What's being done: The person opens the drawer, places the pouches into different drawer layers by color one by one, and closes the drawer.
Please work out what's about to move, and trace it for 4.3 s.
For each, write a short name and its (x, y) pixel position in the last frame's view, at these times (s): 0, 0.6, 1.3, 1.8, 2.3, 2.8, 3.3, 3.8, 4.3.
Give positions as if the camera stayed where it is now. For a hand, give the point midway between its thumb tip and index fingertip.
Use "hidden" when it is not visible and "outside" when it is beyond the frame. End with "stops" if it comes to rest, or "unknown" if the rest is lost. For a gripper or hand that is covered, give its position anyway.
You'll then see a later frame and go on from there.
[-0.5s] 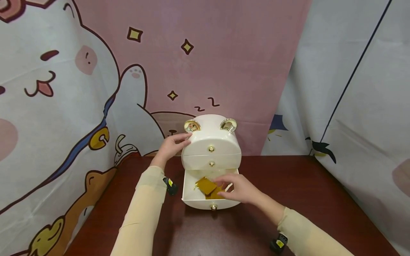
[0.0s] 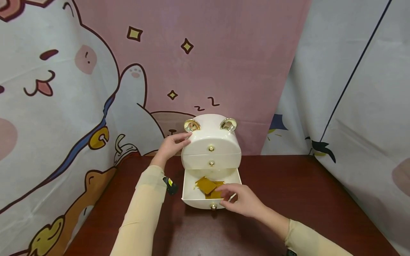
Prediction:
white drawer with gold knob: (213, 193) (213, 193) (214, 193) (214, 189) (213, 182) (212, 178) (212, 175) stops
right hand: (223, 199) (221, 211) (217, 211) (218, 202) (217, 192) (216, 185) (215, 180) stops

